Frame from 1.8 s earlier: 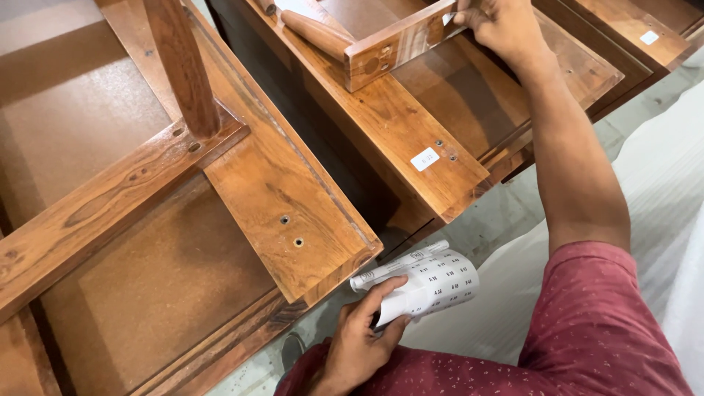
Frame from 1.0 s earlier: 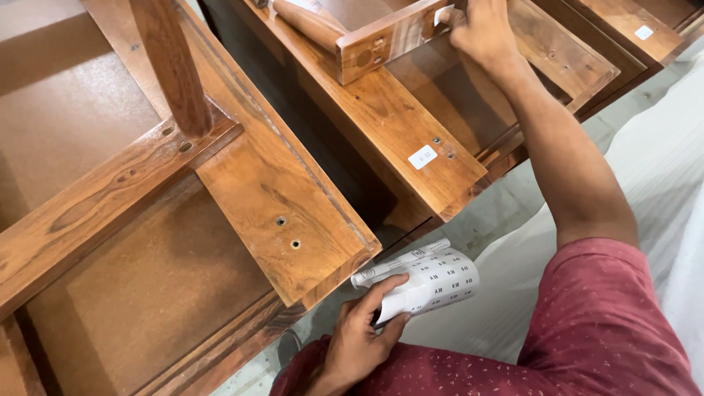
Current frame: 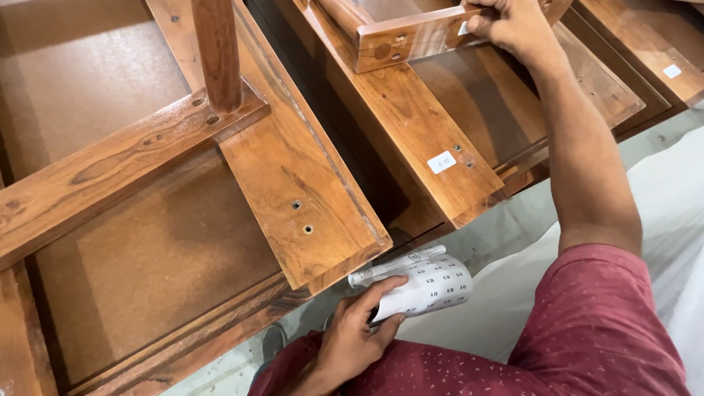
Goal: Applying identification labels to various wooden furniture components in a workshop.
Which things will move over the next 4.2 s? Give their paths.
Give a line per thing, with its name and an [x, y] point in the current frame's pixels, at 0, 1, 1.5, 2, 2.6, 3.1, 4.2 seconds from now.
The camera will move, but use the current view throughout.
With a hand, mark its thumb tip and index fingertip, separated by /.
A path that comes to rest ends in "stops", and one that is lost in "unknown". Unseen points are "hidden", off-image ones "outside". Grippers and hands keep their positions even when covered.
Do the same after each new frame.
white sheet of printed labels: [422, 284] [427, 290] [423, 291] [404, 307] outside outside hidden
wooden crossbar with two legs: [103, 178] [103, 178] [103, 178] [103, 178] [168, 134] [178, 135] [178, 135]
left hand: [403, 318]/[406, 279] [408, 321]/[412, 280] [404, 325]/[408, 281] [388, 343]/[391, 299] outside outside unknown
right hand: [468, 29]/[465, 15] [478, 26]/[448, 4] [454, 49]/[459, 19] [467, 37]/outside [230, 10]/outside [162, 47]/[190, 31] [209, 137]/[242, 66]

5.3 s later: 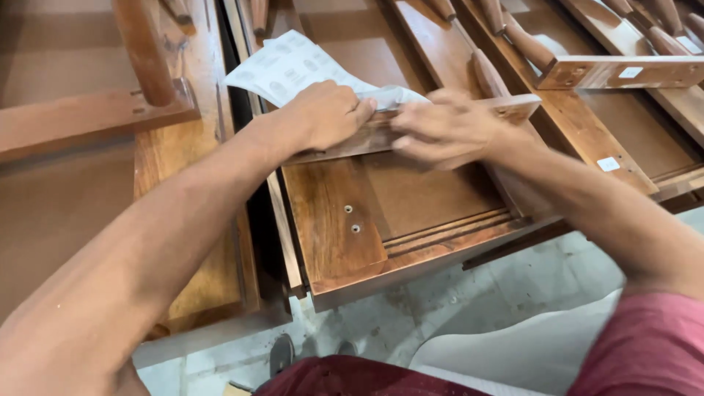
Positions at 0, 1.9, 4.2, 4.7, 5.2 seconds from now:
white sheet of printed labels: [313, 79] [558, 287] [335, 382] [344, 376] [340, 381]
wooden crossbar with two legs: [401, 126] [404, 202] hidden hidden hidden
left hand: [374, 107]/[343, 133] [498, 272]/[520, 219] outside/[302, 344] [325, 394]/[310, 342] outside/[303, 350]
right hand: [411, 147]/[397, 149] [529, 391]/[491, 375] unknown

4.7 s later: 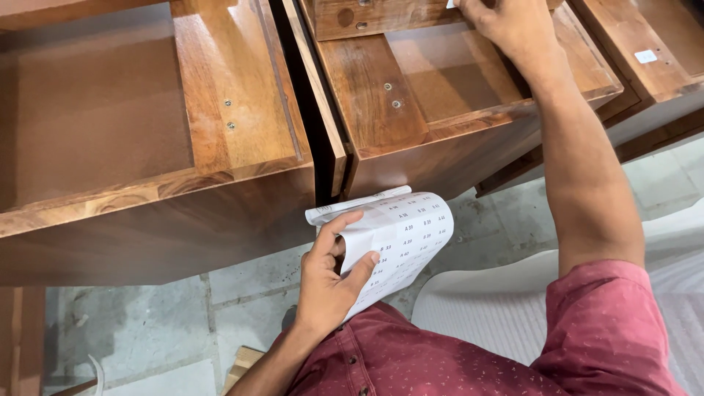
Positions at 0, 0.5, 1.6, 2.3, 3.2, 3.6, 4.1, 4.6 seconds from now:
white sheet of printed labels: [394, 242] [390, 246] [393, 250] [389, 263] [364, 250] [377, 277] [379, 266] [366, 272]
small white label sticker: hidden hidden hidden hidden hidden [384, 260] [420, 205] [410, 110]
left hand: [376, 257]/[360, 214] [372, 265]/[354, 221] [374, 272]/[355, 228] [368, 282]/[350, 237] [357, 274]/[356, 241] [372, 282]/[376, 237] [363, 279]/[357, 229] [351, 282]/[342, 235]

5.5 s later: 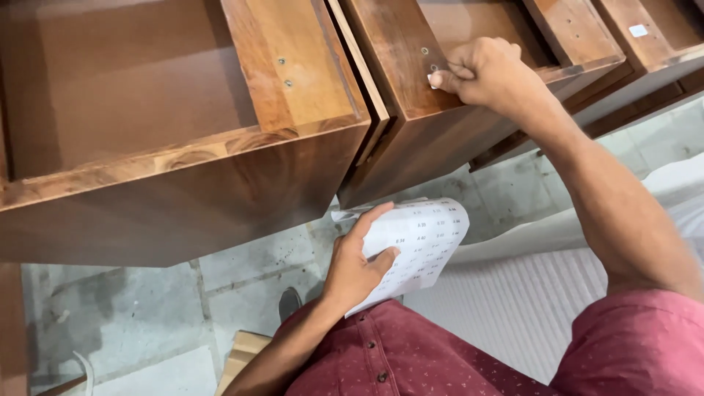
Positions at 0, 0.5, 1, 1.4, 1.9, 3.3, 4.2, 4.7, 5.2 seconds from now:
white sheet of printed labels: [411, 244] [380, 253] [359, 264] [352, 277] [359, 296] [347, 343] [154, 346] [47, 331] [94, 313]
small white label sticker: hidden hidden hidden hidden hidden hidden [124, 131] [82, 210] [41, 289]
left hand: [395, 251]/[390, 204] [365, 259]/[357, 212] [342, 269]/[339, 223] [335, 284]/[332, 238] [341, 296]/[333, 250] [345, 347]/[317, 307] [143, 360]/[93, 307] [74, 361]/[12, 320] [111, 342]/[42, 293]
right hand: [432, 74]/[480, 76] [439, 74]/[486, 82] [446, 75]/[489, 81] [461, 83]/[479, 87] [435, 117]/[453, 84] [353, 324]/[344, 303] [159, 156]/[179, 154] outside [59, 294]/[49, 284]

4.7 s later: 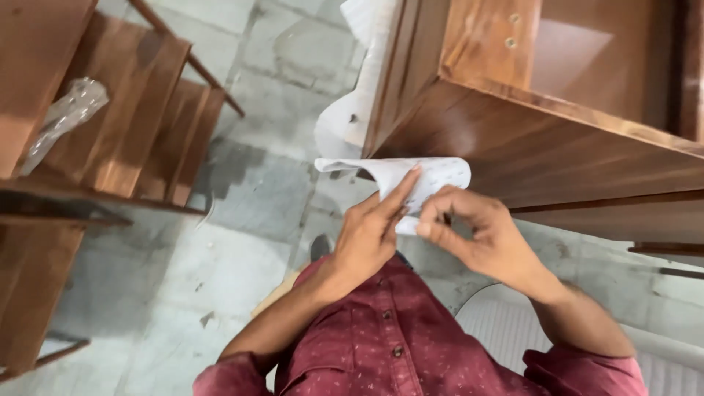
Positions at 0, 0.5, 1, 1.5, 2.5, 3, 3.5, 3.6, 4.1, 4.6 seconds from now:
white sheet of printed labels: [412, 187] [440, 193] [444, 198] [419, 190] [397, 201] [389, 208] [373, 211] stops
small white label sticker: [590, 130] [525, 165] outside outside [485, 28] [480, 38] [467, 37] [473, 36] [474, 34] [474, 25]
left hand: [398, 216]/[415, 168] [423, 218]/[433, 161] [425, 217]/[428, 165] [404, 212]/[394, 162] [381, 219]/[368, 173] [373, 224]/[362, 176] [358, 224]/[347, 177] stops
right hand: [425, 240]/[426, 232] [526, 177]/[526, 166] [520, 3]/[516, 4] outside [497, 26]/[495, 33] [463, 35]/[529, 29] [457, 44]/[498, 42] [453, 33]/[497, 35] [471, 41]/[505, 41] [471, 28]/[521, 33]

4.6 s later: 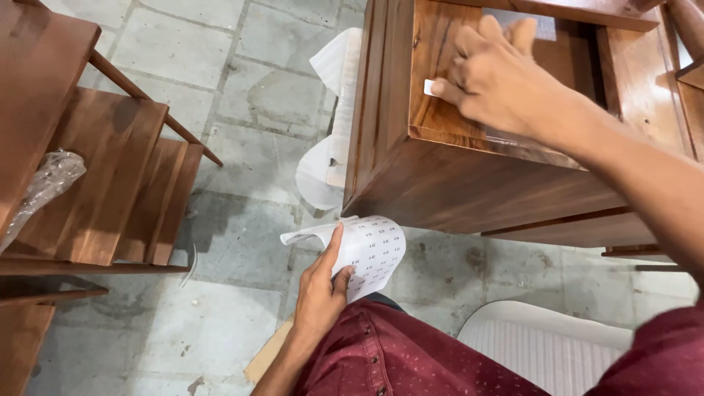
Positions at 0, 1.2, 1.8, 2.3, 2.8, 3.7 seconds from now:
white sheet of printed labels: [365, 253] [412, 271] [447, 275] [489, 264] [441, 253] [480, 251]
wooden crossbar with two legs: [539, 8] hidden hidden hidden [589, 14] [653, 55]
left hand: [351, 270]/[339, 224] [384, 272]/[383, 243] [455, 278]/[461, 251] [464, 275]/[468, 252] [420, 270]/[414, 249] [446, 257]/[433, 216]
right hand: [431, 88]/[473, 89] [523, 191]/[541, 202] [470, 278]/[474, 257] unknown

